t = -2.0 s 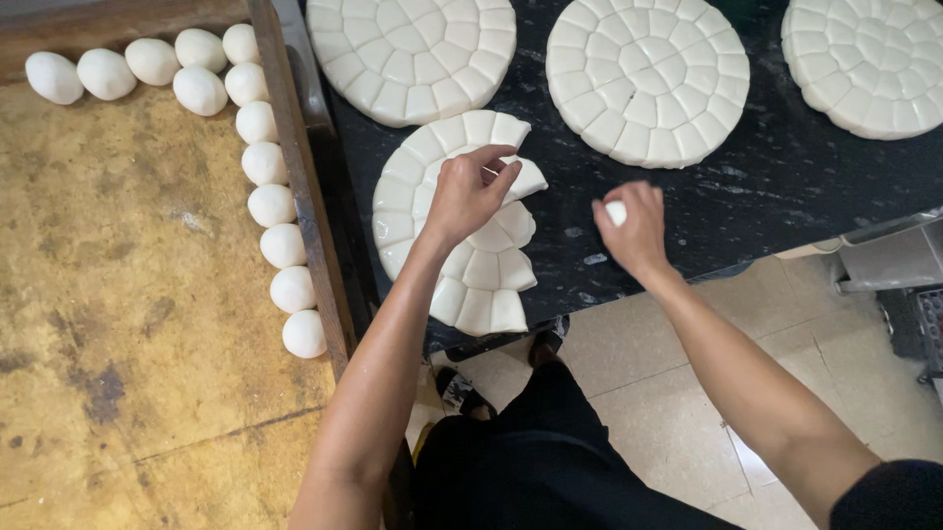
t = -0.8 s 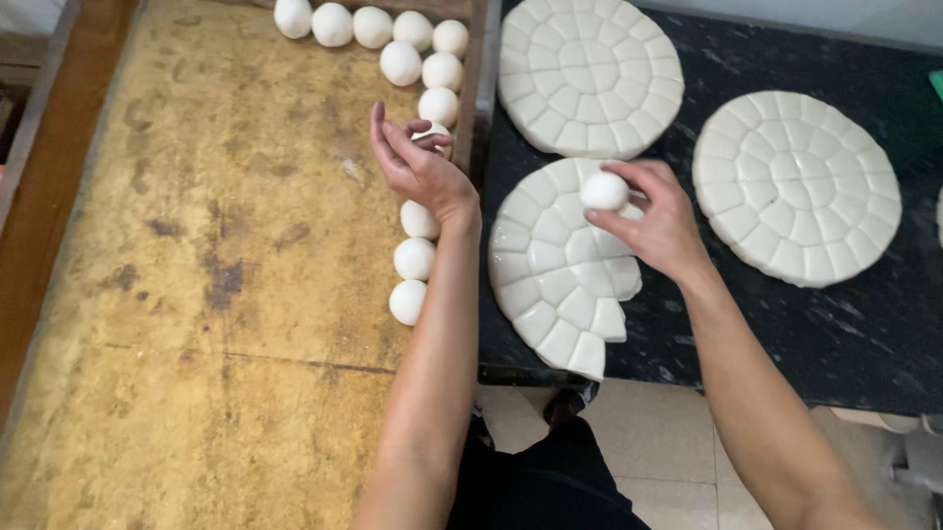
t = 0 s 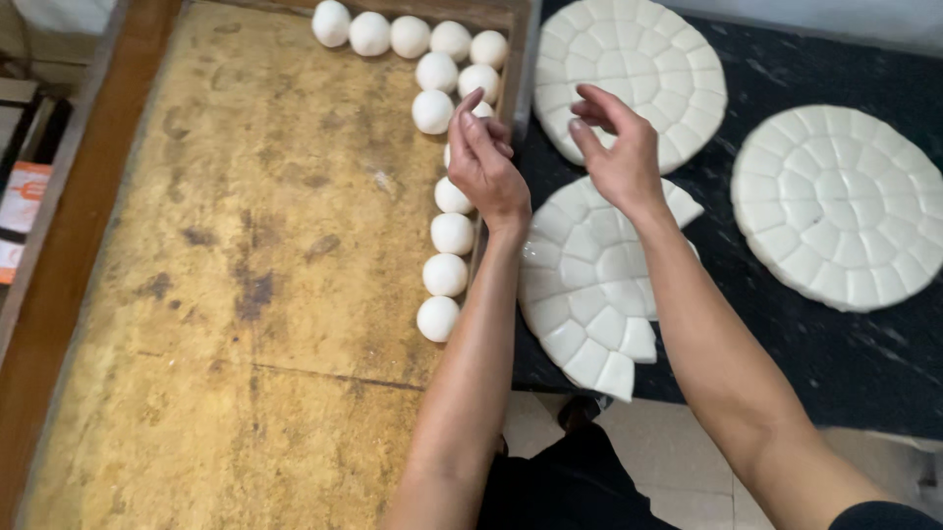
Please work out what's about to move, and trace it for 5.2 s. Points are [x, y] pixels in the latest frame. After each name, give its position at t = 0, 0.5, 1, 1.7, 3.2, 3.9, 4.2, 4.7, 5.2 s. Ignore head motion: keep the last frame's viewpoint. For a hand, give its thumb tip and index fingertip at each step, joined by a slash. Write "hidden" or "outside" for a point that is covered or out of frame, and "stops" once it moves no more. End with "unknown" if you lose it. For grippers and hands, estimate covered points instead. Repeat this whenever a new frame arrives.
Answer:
white dough ball: hidden [667, 234] [769, 314] [749, 311] [709, 335] [729, 270] [730, 324] [739, 308] [450, 135]
left hand: [467, 115]/[478, 88] [682, 206]/[676, 186] [687, 217]/[682, 180] [692, 225]/[688, 204] [688, 221]/[685, 200] [693, 216]/[687, 197] [685, 206]/[677, 190] [579, 125]/[581, 111] [362, 197]/[348, 177]
right hand: [576, 130]/[583, 90] [650, 242]/[677, 241] [755, 310]/[776, 299] [735, 299]/[753, 297] [701, 325]/[717, 319] [714, 255]/[730, 263] [728, 306]/[742, 308] [723, 315]/[749, 283] [444, 166]/[427, 109]

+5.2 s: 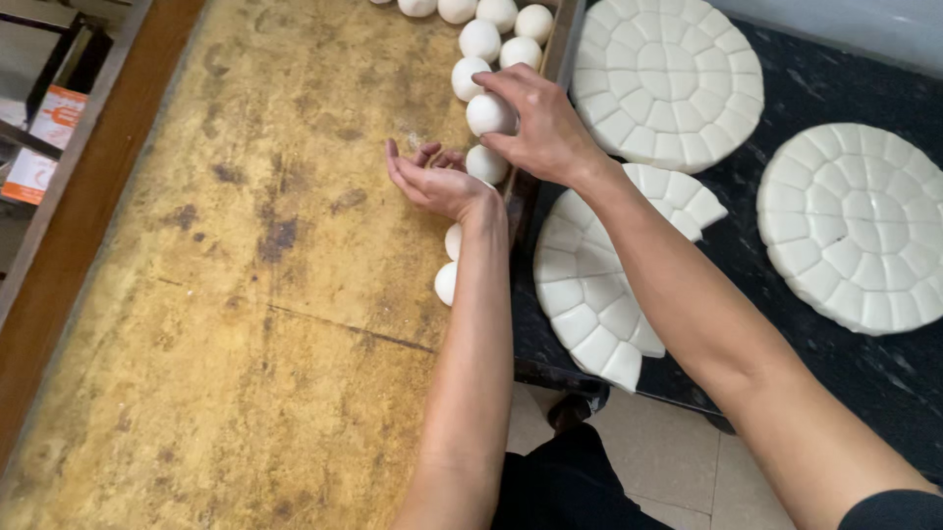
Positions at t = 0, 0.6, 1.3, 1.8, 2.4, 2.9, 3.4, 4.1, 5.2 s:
white dough ball: [491, 115] [456, 112] stops
white dough ball: [706, 209] [732, 223] [765, 239] [766, 290] [748, 289] [755, 291] [761, 290] [709, 311] [555, 80]
left hand: [400, 158]/[388, 138] [494, 105]/[515, 84] [702, 225]/[697, 215] [726, 243]/[721, 229] [725, 238]/[720, 224] [724, 236]/[719, 222] [722, 235]/[720, 221] [717, 226]/[713, 210] [474, 98]/[457, 72]
right hand: [486, 137]/[478, 76] [667, 142]/[675, 119] [758, 234]/[783, 229] [755, 267]/[769, 276] [725, 269]/[750, 272] [741, 267]/[761, 277] [745, 269]/[764, 278] [694, 302]/[711, 301] [553, 111]/[566, 50]

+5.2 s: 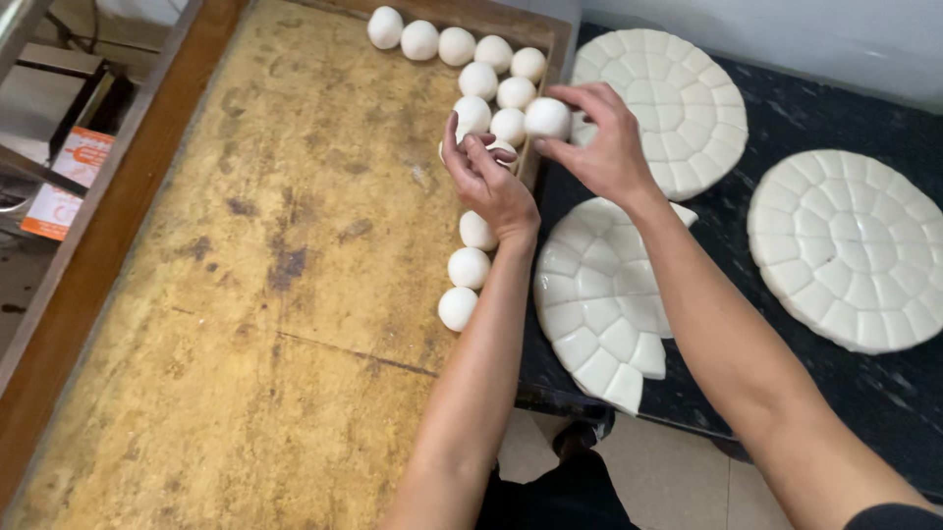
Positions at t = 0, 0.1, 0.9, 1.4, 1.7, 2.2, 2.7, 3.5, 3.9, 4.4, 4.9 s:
white dough ball: [547, 119] [490, 88] [452, 72] stops
white dough ball: hidden hidden [677, 219] [690, 211] [831, 244] [723, 315] [738, 310] [731, 363] [704, 346] [703, 337] [708, 337]
left hand: [470, 137]/[454, 113] [456, 138]/[437, 118] [619, 148]/[621, 132] [679, 209]/[672, 196] [687, 217]/[680, 208] [708, 240]/[701, 237] [714, 244]/[706, 243] [714, 248]/[709, 246] [713, 245]/[709, 247] [710, 245]/[706, 245] [708, 243]/[702, 243]
right hand: [544, 147]/[554, 92] [486, 109]/[490, 50] [705, 177]/[708, 167] [668, 215]/[693, 204] [810, 235]/[844, 224] [705, 299]/[718, 302] [710, 293]/[732, 300] [713, 352]/[731, 349] [686, 339]/[704, 333] [688, 330]/[702, 326] [691, 329]/[708, 327]

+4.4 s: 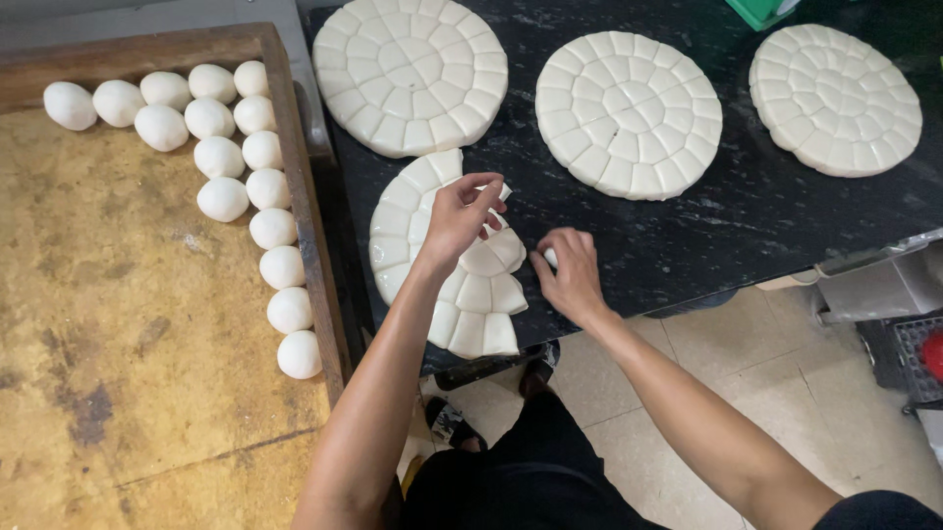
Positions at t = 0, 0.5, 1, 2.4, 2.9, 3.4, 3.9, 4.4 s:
white dough ball: [553, 256] [557, 253] [588, 233] [180, 171] stops
white dough ball: [502, 194] [502, 194] [502, 194] hidden [489, 192] [598, 237] [559, 281] [552, 265]
left hand: [499, 182]/[502, 181] [496, 182]/[498, 181] [472, 167]/[474, 163] [267, 153]/[281, 126] [453, 158]/[458, 151] [483, 171]/[489, 172] [499, 182]/[505, 184] [498, 180]/[503, 180]
right hand: [535, 259]/[544, 249] [538, 256]/[549, 247] [567, 242]/[584, 220] [399, 130]/[395, 107] [472, 210]/[497, 194] [584, 232]/[591, 221] [546, 277]/[552, 267] [532, 268]/[540, 261]

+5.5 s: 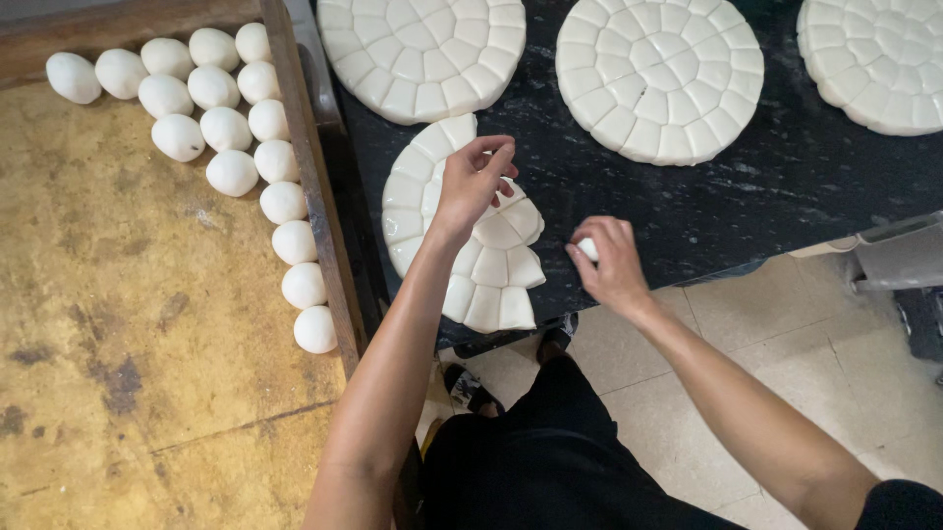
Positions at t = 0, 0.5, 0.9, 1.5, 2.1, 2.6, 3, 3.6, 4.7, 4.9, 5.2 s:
white dough ball: [588, 249] [594, 241] [612, 211] [281, 163] [183, 173] stops
white dough ball: hidden hidden hidden hidden hidden [516, 216] [526, 214] [604, 189] [602, 181] [558, 218] [596, 193]
left hand: [510, 146]/[513, 143] [506, 145]/[507, 141] [482, 131]/[485, 127] [185, 241]/[176, 220] [172, 217]/[161, 193] [448, 142]/[452, 130] [480, 158]/[483, 149] [512, 163]/[515, 159] stops
right hand: [569, 246]/[581, 236] [576, 237]/[589, 226] [586, 218]/[605, 194] [280, 203]/[242, 148] [211, 150]/[170, 78] [519, 188]/[529, 186] [501, 217]/[518, 207] [584, 187]/[596, 181] [577, 170]/[592, 168] [539, 221]/[550, 213] [573, 183]/[588, 181]

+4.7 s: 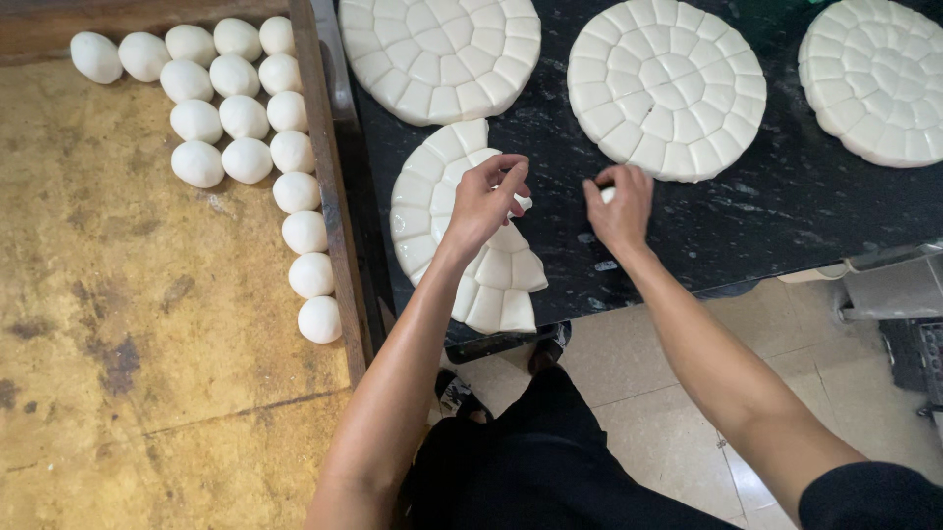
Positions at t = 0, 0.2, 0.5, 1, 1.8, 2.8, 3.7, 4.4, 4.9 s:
white dough ball: [609, 194] [563, 229] [603, 206] [604, 206] [602, 218] [207, 212] stops
white dough ball: hidden hidden hidden hidden hidden hidden [551, 185] [552, 207] [542, 203]
left hand: [525, 165]/[526, 161] [524, 164]/[526, 162] [522, 165]/[524, 162] [521, 163]/[523, 162] [479, 144]/[483, 137] [155, 250]/[152, 219] [481, 177]/[479, 162] [499, 197]/[494, 183] [486, 221]/[477, 211]
right hand: [584, 182]/[599, 181] [543, 231]/[555, 223] [580, 194]/[594, 193] [582, 198]/[598, 196] [583, 231]/[602, 201] [290, 169]/[264, 114] [538, 187]/[544, 181] [535, 207]/[547, 203] [516, 209]/[536, 202]

